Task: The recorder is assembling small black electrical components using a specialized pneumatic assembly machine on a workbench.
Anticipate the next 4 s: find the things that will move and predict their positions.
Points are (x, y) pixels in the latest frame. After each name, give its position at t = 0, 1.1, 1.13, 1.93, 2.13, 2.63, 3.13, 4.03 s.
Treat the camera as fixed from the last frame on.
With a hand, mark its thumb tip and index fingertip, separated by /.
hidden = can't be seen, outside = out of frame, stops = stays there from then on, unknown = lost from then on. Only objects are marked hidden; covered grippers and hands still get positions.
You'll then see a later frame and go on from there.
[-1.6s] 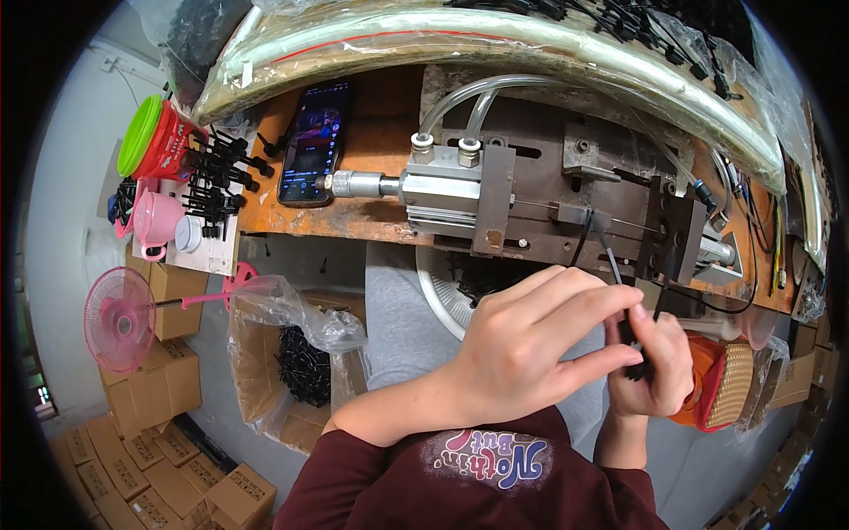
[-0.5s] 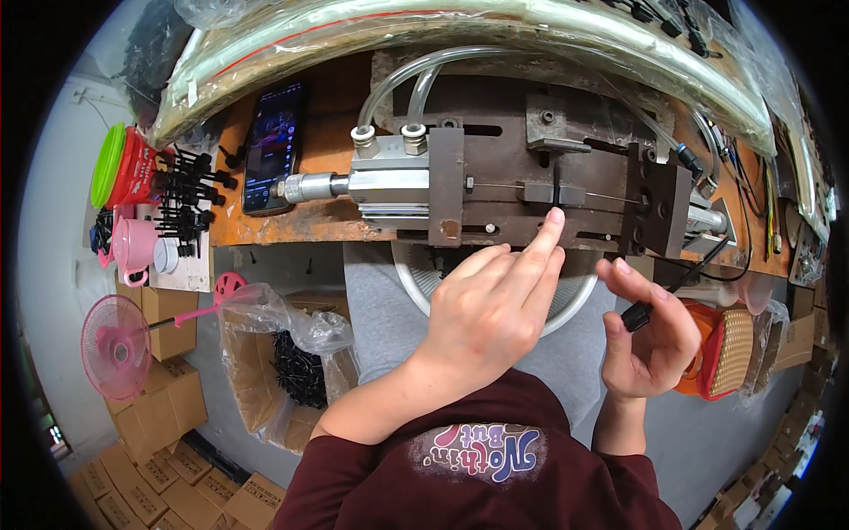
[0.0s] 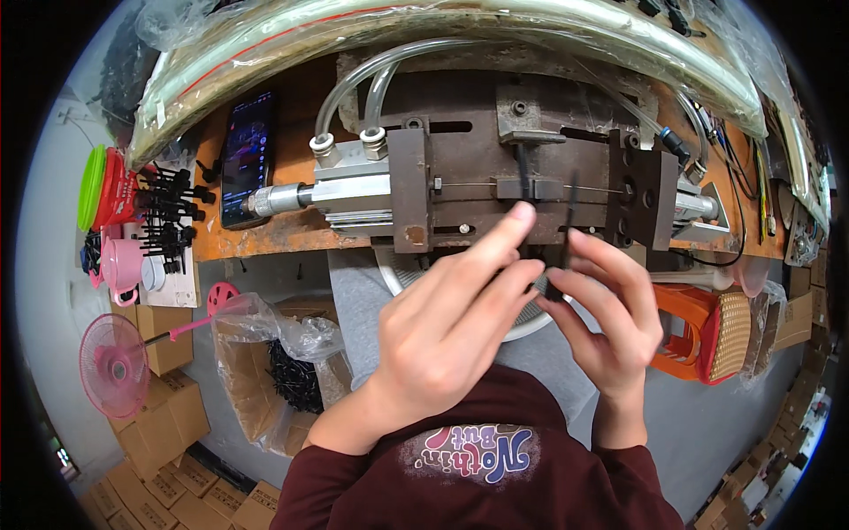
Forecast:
black plastic stem with cap: (525, 192) (424, 293) (426, 294) (517, 304) (492, 359) (255, 352) (219, 280) (193, 205)
black plastic stem with cap: (568, 238) (504, 181) (505, 182) outside hidden hidden hidden hidden
left hand: (513, 290)/(520, 265) (436, 322)/(431, 299) (437, 322)/(431, 300) (495, 375)/(497, 348) (482, 380)/(490, 366) (274, 368)/(210, 312) (189, 303)/(177, 295) (199, 219)/(193, 220)
right hand: (550, 298)/(563, 273) (512, 279)/(519, 265) (510, 279)/(518, 264) (575, 250)/(536, 240) (542, 237)/(512, 242) unknown

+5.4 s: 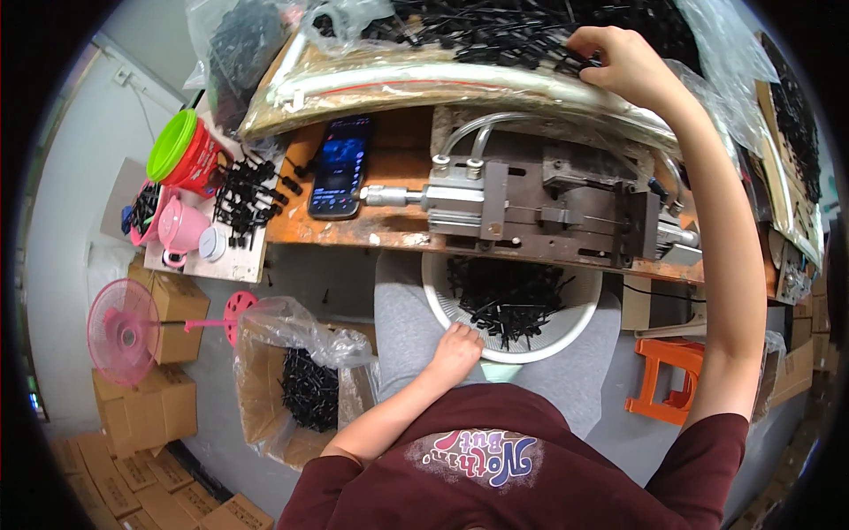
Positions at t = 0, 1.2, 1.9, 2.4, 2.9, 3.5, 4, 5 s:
black plastic stem with cap: hidden hidden (596, 266) (564, 220) (563, 218) (565, 216) (563, 234) hidden
black plastic stem with cap: hidden hidden hidden (629, 273) (634, 274) (633, 318) (611, 281) (562, 215)
black plastic stem with cap: hidden hidden (580, 313) (622, 296) (622, 293) (635, 329) (633, 322) (627, 309)
black plastic stem with cap: hidden hidden (607, 265) (662, 276) (660, 288) (662, 300) (631, 298) (650, 292)
left hand: (475, 349)/(476, 347) (523, 360)/(553, 342) (568, 307)/(585, 275) (554, 289)/(564, 262) (558, 276)/(562, 255) (556, 275)/(559, 258) (582, 353)/(601, 321) (553, 278)/(561, 257)
right hand: (587, 70)/(572, 41) (648, 2)/(649, 7) (586, 275)/(577, 274) (659, 277)/(651, 274) (658, 301)/(661, 288) (674, 281)/(663, 287) (643, 274)/(634, 279) (652, 291)/(643, 285)

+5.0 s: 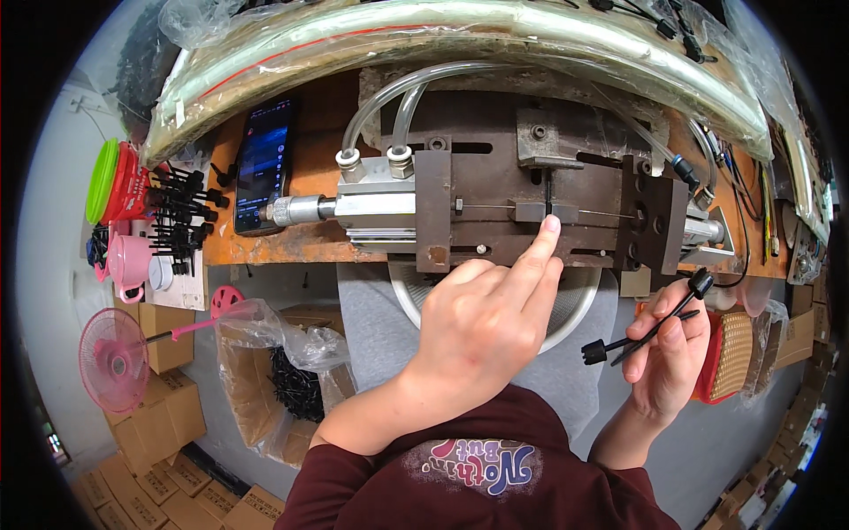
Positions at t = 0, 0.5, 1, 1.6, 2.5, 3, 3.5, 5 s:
black plastic stem with cap: (634, 339) (634, 333) (571, 266) (551, 206) (554, 204) (539, 286) (514, 339) (492, 353)
black plastic stem with cap: (666, 318) (672, 314) (704, 290) (685, 308) (630, 279) (602, 266) (556, 209) (552, 203)
left hand: (536, 292)/(546, 265) (562, 328)/(576, 285) (544, 357)/(562, 327) (541, 286)/(546, 263) (543, 285)/(545, 265) (523, 369)/(533, 339) (494, 390)/(501, 373) (485, 362)/(494, 347)
right hand: (670, 321)/(657, 304) (685, 307)/(669, 297) (717, 299)/(710, 258) (682, 381)/(700, 308) (589, 327)/(621, 311) (577, 308)/(599, 293) (551, 290)/(555, 274) (555, 288)/(556, 275)

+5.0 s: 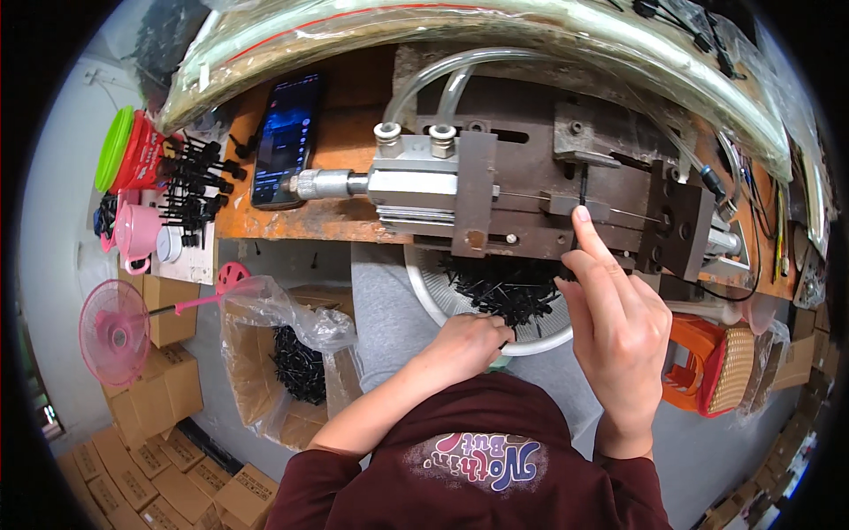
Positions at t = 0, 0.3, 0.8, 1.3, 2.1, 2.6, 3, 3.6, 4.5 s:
black plastic stem with cap: (582, 199) (582, 200) (524, 328) (519, 353) (329, 314) (388, 316) hidden hidden hidden
left hand: (495, 354)/(506, 340) (494, 352)/(503, 339) (507, 347)/(519, 328) (504, 376)/(509, 360) (343, 322)/(334, 318) (383, 308)/(376, 301) (478, 310)/(471, 280) (494, 364)/(493, 349) outside
right hand: (578, 284)/(582, 271) (580, 284)/(581, 270) (518, 388)/(532, 367) (502, 420)/(519, 400) (506, 349)/(509, 333) (521, 337)/(518, 330) (498, 321)/(494, 293) (505, 380)/(501, 372) (581, 529)/outside

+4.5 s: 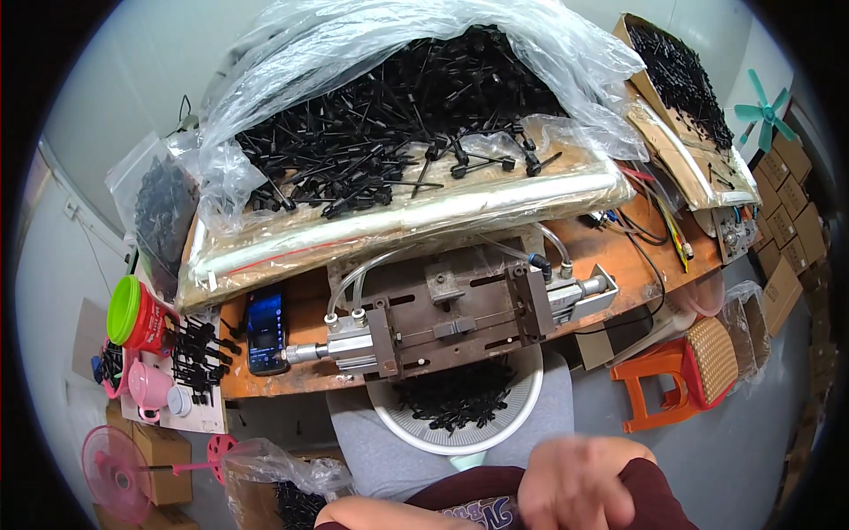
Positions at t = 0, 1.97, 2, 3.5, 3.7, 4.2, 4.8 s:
black plastic stem with cap: hidden hidden hidden (552, 337) (547, 341) (542, 355) (474, 338)
black plastic stem with cap: hidden hidden hidden (559, 330) (554, 334) (542, 329) (525, 337)
left hand: outside (479, 428)/(453, 394) (477, 419)/(443, 377) (476, 377)/(473, 358) (476, 375)/(473, 359) (498, 386)/(487, 362) (478, 392)/(481, 363)
right hand: (556, 525)/(593, 524) (517, 144)/(516, 140) (517, 166)/(514, 164) (551, 354)/(553, 342) (541, 359)/(546, 346) (536, 354)/(536, 340) (525, 354)/(529, 341)

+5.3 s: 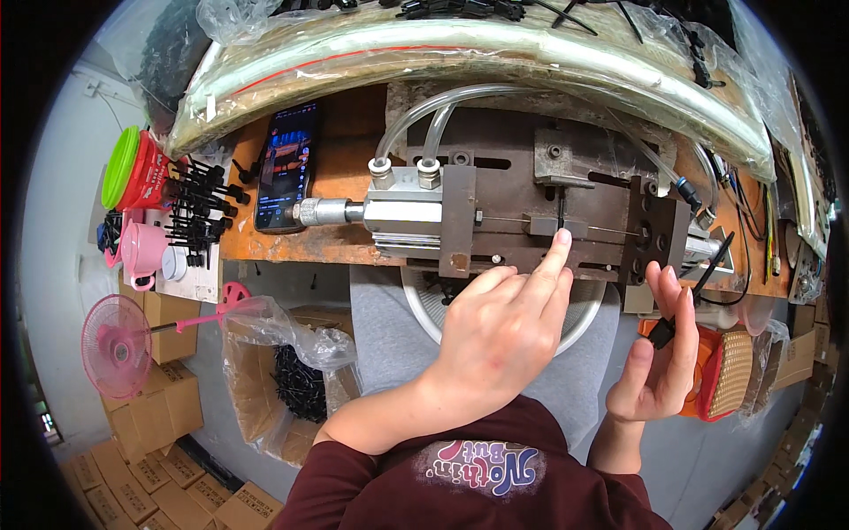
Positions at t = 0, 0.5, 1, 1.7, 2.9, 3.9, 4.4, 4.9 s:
black plastic stem with cap: (561, 221) (563, 220) (550, 275) (526, 355) hidden hidden hidden hidden
black plastic stem with cap: (695, 289) (688, 277) (599, 276) (561, 219) (536, 365) (541, 368) hidden hidden
left hand: (550, 300)/(557, 274) (545, 303)/(556, 275) (530, 355)/(544, 328) (510, 396)/(516, 382) (527, 382)/(538, 347) (531, 380)/(550, 355) unknown
right hand: (637, 332)/(684, 286) (594, 343)/(633, 325) (576, 321)/(592, 295) (556, 299)/(560, 279) (518, 438)/(535, 404) (515, 431)/(535, 417) (572, 396)/(602, 341) (609, 378)/(637, 327)

